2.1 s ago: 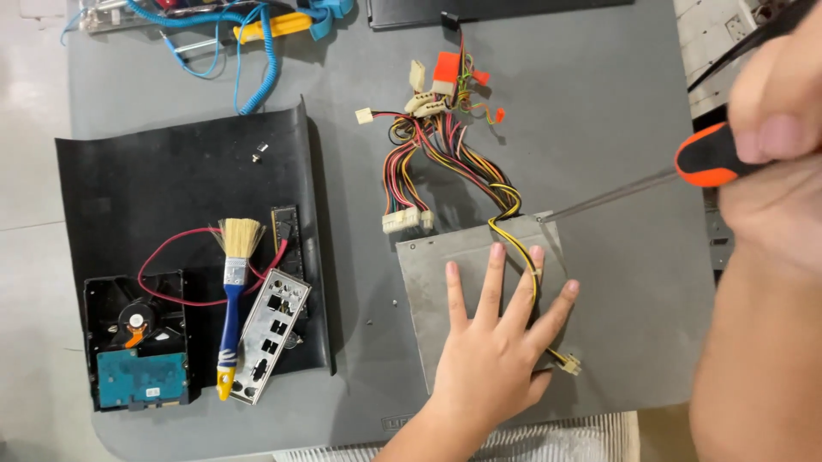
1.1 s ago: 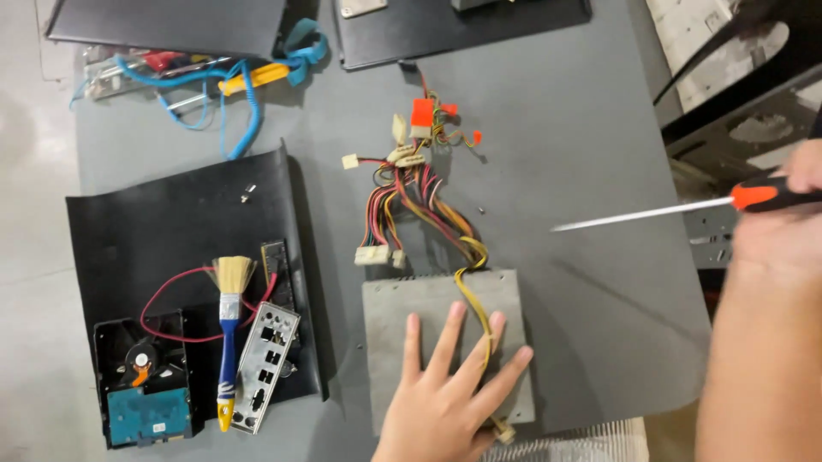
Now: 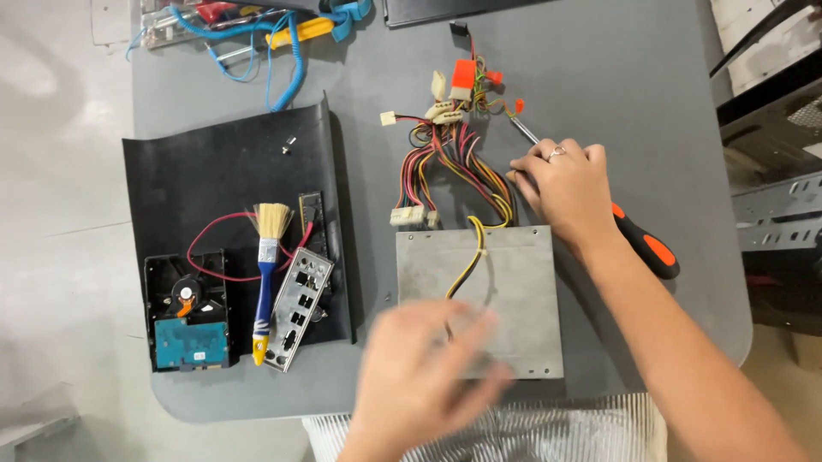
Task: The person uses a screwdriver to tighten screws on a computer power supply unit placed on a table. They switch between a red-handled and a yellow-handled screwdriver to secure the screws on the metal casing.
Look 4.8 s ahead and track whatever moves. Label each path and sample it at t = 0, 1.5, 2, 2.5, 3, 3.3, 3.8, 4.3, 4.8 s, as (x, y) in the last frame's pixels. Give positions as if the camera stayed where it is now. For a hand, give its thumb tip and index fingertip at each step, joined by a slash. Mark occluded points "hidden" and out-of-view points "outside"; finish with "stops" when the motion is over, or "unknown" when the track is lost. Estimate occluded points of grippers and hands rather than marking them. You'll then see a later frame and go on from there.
left hand: (500, 363)/(492, 319) (583, 329)/(596, 301) unknown
right hand: (518, 170)/(517, 169) (631, 248)/(622, 244) unknown

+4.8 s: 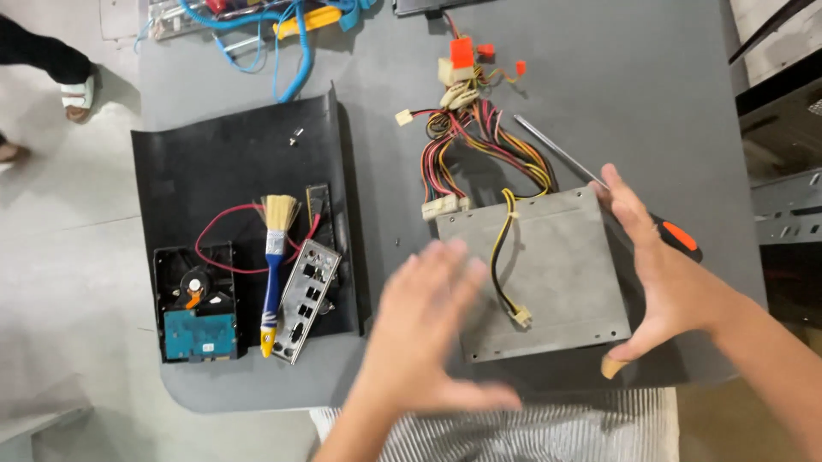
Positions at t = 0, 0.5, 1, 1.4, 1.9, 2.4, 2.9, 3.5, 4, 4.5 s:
orange and black screwdriver: (613, 194) (613, 194) (613, 194) (613, 194) (613, 194) (613, 194) (613, 194) (630, 185) (572, 213) (542, 225)
gray power supply unit with cables: (533, 273) (533, 274) (533, 273) (526, 273) (519, 275) (527, 261) (525, 264) (513, 279) (507, 278) (504, 280)
small silver screw: (452, 219) (452, 219) (452, 219) (452, 219) (452, 219) (452, 219) (452, 219) (452, 219) (452, 219) (429, 226)
left hand: (515, 407)/(480, 268) (528, 331)/(546, 316) (615, 303)/(593, 221) (635, 259)/(588, 188) (602, 233)/(571, 168) (465, 289)/(421, 223) (498, 348)/(465, 285) (484, 356)/(469, 298) (479, 355)/(455, 303) (481, 356)/(452, 306)
right hand: (610, 368)/(617, 203) (599, 374)/(601, 241) (593, 346)/(607, 241) (580, 353)/(610, 273) (575, 343)/(606, 274) (632, 343)/(607, 257) (610, 312)/(611, 339) (687, 241)/(732, 212) (679, 272)/(678, 183) (731, 216)/(665, 199)

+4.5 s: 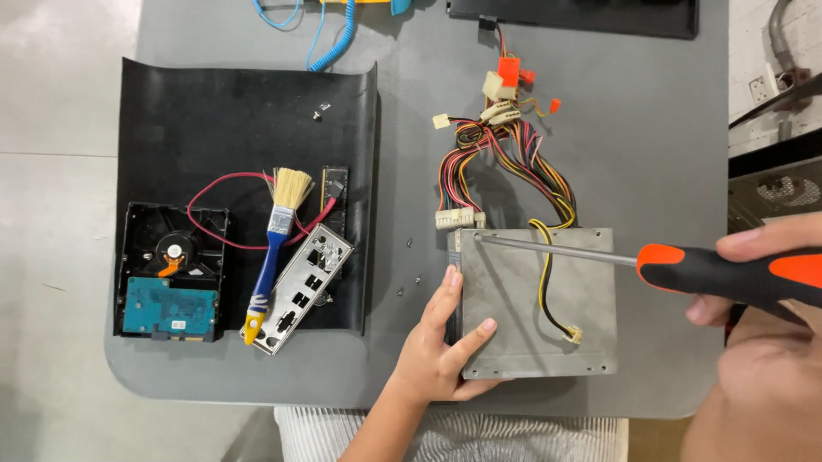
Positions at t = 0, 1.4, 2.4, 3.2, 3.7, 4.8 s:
orange and black screwdriver: (642, 263) (614, 276) (611, 229) (633, 234) (602, 233) (659, 230)
right hand: outside/(735, 256) (712, 376)/(686, 285) (718, 271)/outside outside outside outside/(813, 254)

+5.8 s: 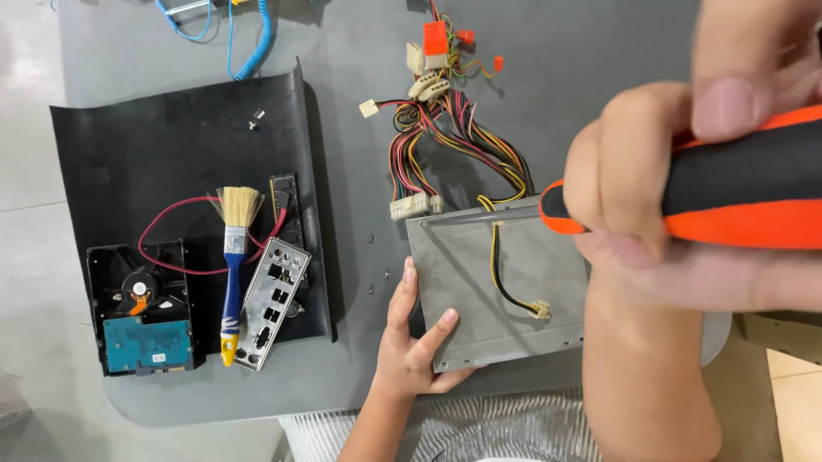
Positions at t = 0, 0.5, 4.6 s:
orange and black screwdriver: (550, 208) (521, 185) (570, 259)
small silver screw: (425, 223) (399, 235) (411, 236)
left hand: (473, 370)/(453, 315) (469, 371)/(449, 318) (447, 238)/(421, 222)
right hand: outside/(768, 73) (815, 122)/(688, 64) (708, 290)/(730, 291)

